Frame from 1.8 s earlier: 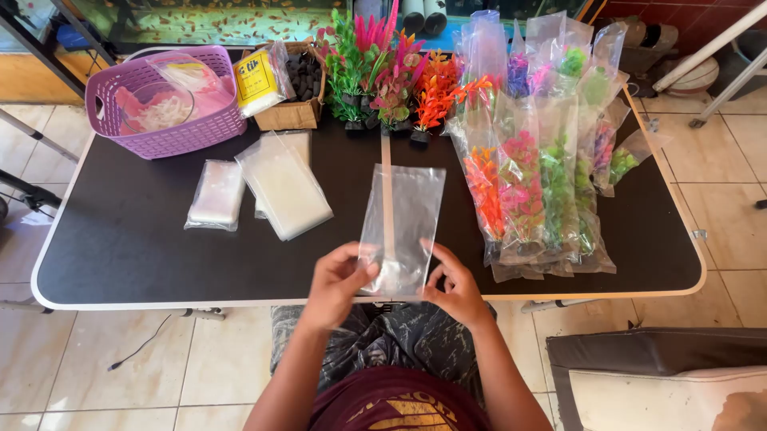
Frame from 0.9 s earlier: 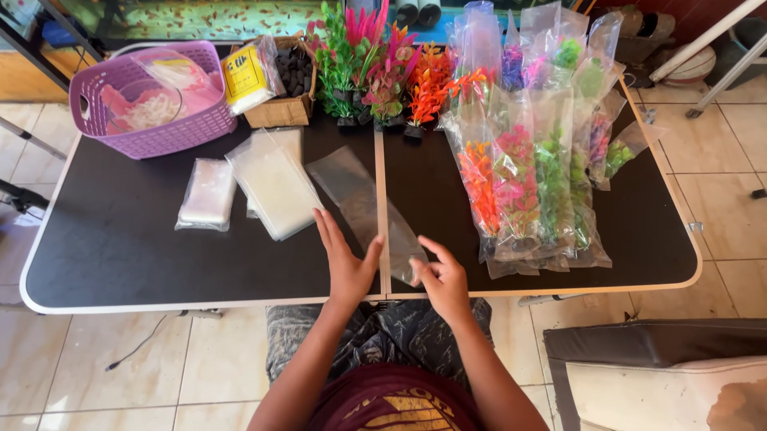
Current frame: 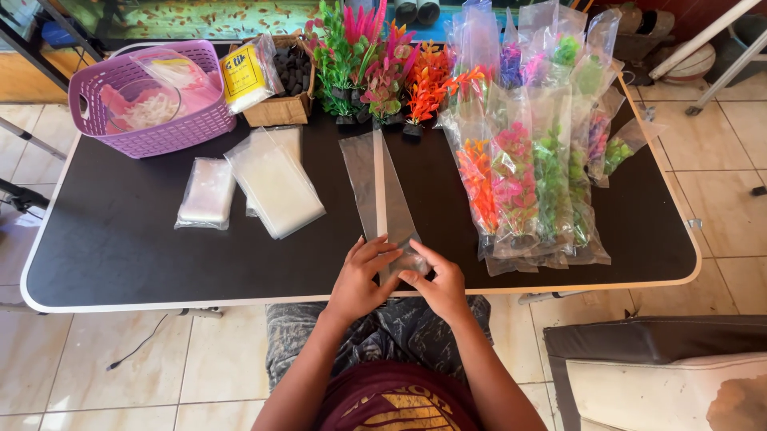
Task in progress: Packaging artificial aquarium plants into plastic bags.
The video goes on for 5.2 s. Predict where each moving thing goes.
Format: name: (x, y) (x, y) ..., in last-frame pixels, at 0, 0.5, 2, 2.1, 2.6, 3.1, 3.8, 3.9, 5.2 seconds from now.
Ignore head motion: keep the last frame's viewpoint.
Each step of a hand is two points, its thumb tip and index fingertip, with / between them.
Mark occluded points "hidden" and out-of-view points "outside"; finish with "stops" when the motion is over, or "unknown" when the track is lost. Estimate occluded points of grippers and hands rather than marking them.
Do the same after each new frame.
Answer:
long clear plastic bag: (380, 204) (371, 201) (374, 198) (375, 200) (386, 232) (378, 234) (335, 237) stops
left hand: (400, 276)/(402, 255) (386, 262)/(393, 249) (384, 262)/(388, 241) (399, 269)/(388, 240) (370, 237)/(376, 236) (354, 230)/(322, 209) (288, 218)/(278, 200) (272, 214)/(262, 198) (243, 213)/(232, 197)
right hand: (400, 273)/(410, 240) (414, 259)/(407, 246) (415, 247)/(417, 241) (420, 247)/(421, 241) (450, 250)/(441, 245) (433, 261)/(447, 259) (410, 280)/(420, 237) (413, 279)/(423, 237) (420, 265)/(429, 230)

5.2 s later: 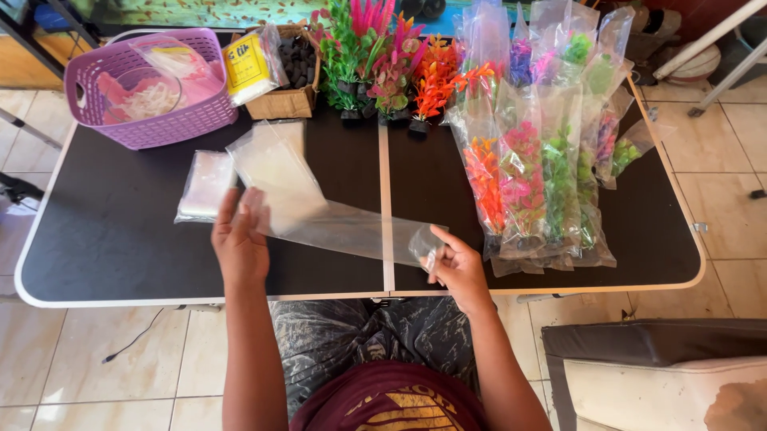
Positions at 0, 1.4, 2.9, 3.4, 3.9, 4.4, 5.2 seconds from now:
long clear plastic bag: (342, 229) (315, 122) (301, 200) stops
orange artificial plant: (436, 89) (429, 73) (374, 204) (378, 201) (384, 207) (376, 211) (376, 210)
left hand: (245, 207)/(233, 190) (360, 217)/(355, 202) (375, 222)/(369, 212) (370, 213)/(366, 212) (377, 226)/(365, 200) (374, 229)/(374, 203) (360, 230)/(361, 191)
right hand: (424, 263)/(434, 228) (424, 121)/(444, 108) (387, 218)/(404, 186) (399, 209)/(409, 192) (409, 213)/(404, 199) (402, 212)/(400, 203) (342, 260)/(350, 224)

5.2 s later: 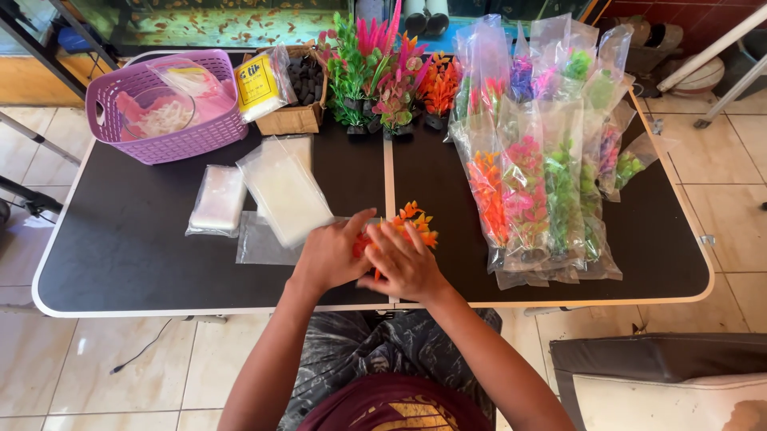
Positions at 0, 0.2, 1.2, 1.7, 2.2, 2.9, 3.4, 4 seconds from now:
long clear plastic bag: (324, 237) (324, 237) (324, 237) (324, 237) (373, 234) (362, 183) (353, 188) (350, 188)
orange artificial plant: (389, 237) (384, 243) (379, 242) (389, 232) (415, 220) (434, 221) (429, 272) (429, 282)
left hand: (372, 253)/(373, 214) (375, 256)/(376, 213) (341, 246)/(354, 211) (358, 264)/(339, 212) (365, 254)/(374, 255) (384, 277)/(377, 259) (374, 259)/(374, 258) (376, 249)/(375, 247)
right hand: (354, 282)/(363, 249) (373, 255)/(366, 235) (388, 247)/(379, 225) (398, 234)/(398, 221) (425, 224)/(426, 210) (433, 231)/(434, 227) (431, 266)/(428, 270) (430, 289)/(424, 287)

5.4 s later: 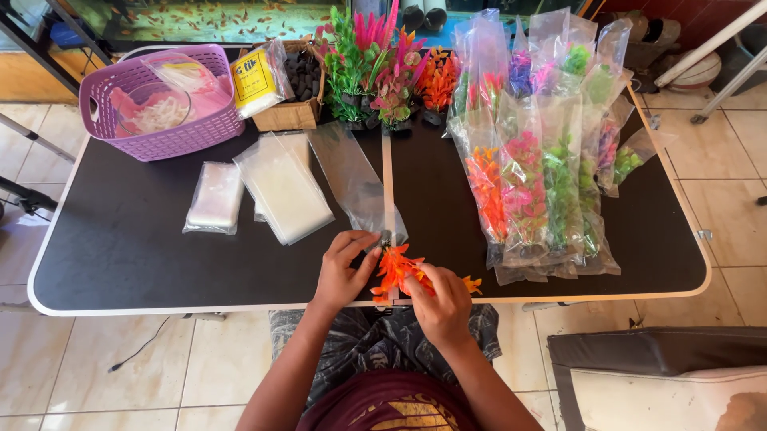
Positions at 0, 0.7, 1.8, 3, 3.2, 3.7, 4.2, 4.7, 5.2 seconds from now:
orange artificial plant: (401, 271) (394, 259) (381, 252) (377, 243) (378, 240) (380, 236) (382, 242) (380, 238) (375, 231)
left hand: (379, 249)/(379, 237) (379, 249)/(382, 239) (359, 224)/(389, 227) (366, 231)/(382, 224) (368, 228)/(385, 220) (376, 232)/(387, 221) (347, 219)/(384, 218) (369, 226)/(384, 226) (368, 225)/(385, 226)
right hand: (413, 278)/(403, 277) (403, 264)/(400, 259) (389, 265)/(386, 259) (374, 264)/(375, 241) (385, 255)/(381, 236) (385, 247)/(381, 235) (369, 257)/(388, 232) (385, 263)/(385, 252) (385, 244)/(384, 233)

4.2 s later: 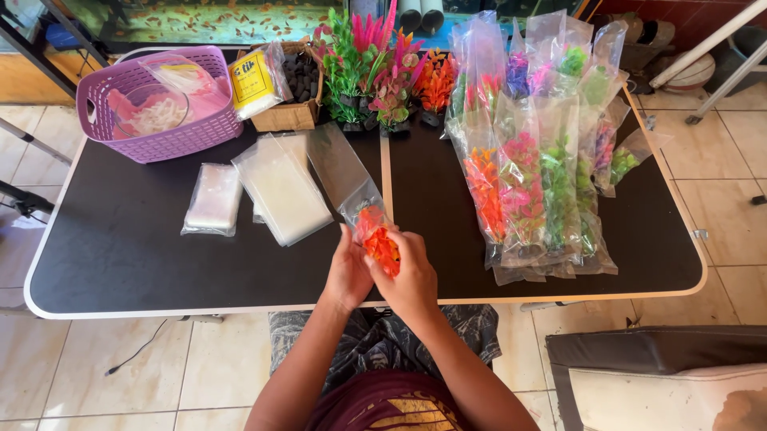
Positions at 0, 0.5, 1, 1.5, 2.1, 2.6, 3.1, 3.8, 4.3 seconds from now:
orange artificial plant: (380, 243) (378, 238) (373, 232) (376, 233) (374, 227) (376, 225) (376, 233) stops
left hand: (345, 220)/(382, 219) (367, 227)/(382, 226) (366, 226)/(383, 227) (354, 221)/(379, 225) (356, 228)/(372, 232) (370, 234)/(380, 229) (364, 231)/(373, 223) (368, 243)/(368, 237) (357, 243)/(364, 243)
right hand: (367, 258)/(386, 233) (383, 264)/(383, 252) (383, 245)/(382, 234) (383, 241)/(388, 234) (378, 250)/(370, 233) (378, 251)/(375, 230) (377, 265)/(385, 238) (394, 264)/(392, 244) (363, 276)/(384, 233)

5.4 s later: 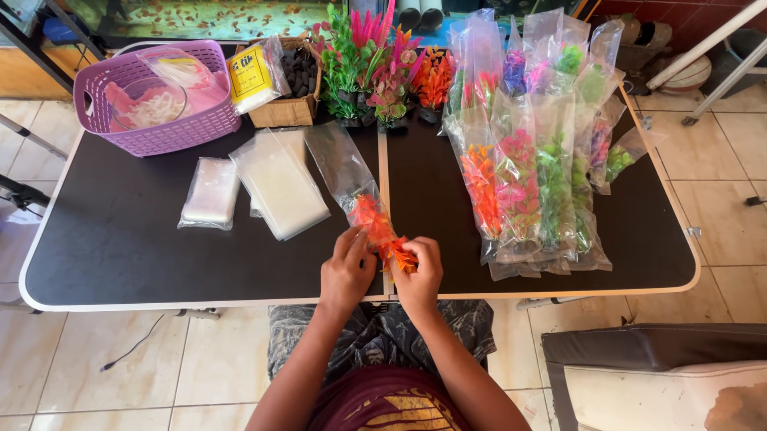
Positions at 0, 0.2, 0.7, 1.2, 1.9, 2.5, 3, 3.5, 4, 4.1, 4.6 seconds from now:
long clear plastic bag: (350, 187) (351, 186) (347, 182) (345, 189) (348, 190) (348, 193) (349, 191) (350, 195) (349, 196) (349, 196) (358, 209)
orange artificial plant: (378, 232) (377, 228) (367, 221) (364, 214) (363, 217) (359, 211) (362, 213) (362, 212) (353, 202) (353, 200) (362, 214)
left hand: (365, 247)/(366, 235) (368, 247)/(366, 244) (365, 242)/(362, 238) (375, 249)/(377, 250) (375, 247)/(374, 245) (381, 254)/(380, 256) (373, 248)/(372, 249) (383, 254)/(382, 255) (382, 257)/(382, 259) (383, 258)/(384, 260) (340, 211)/(338, 214)
right hand: (398, 253)/(404, 245) (391, 256)/(395, 250) (378, 267)/(375, 246) (388, 258)/(380, 238) (385, 260)/(381, 251) (385, 259)/(375, 250) (387, 261)/(384, 261) (387, 257)/(380, 248) (382, 262)/(379, 266) (383, 267)/(379, 267) (392, 265)/(380, 253)

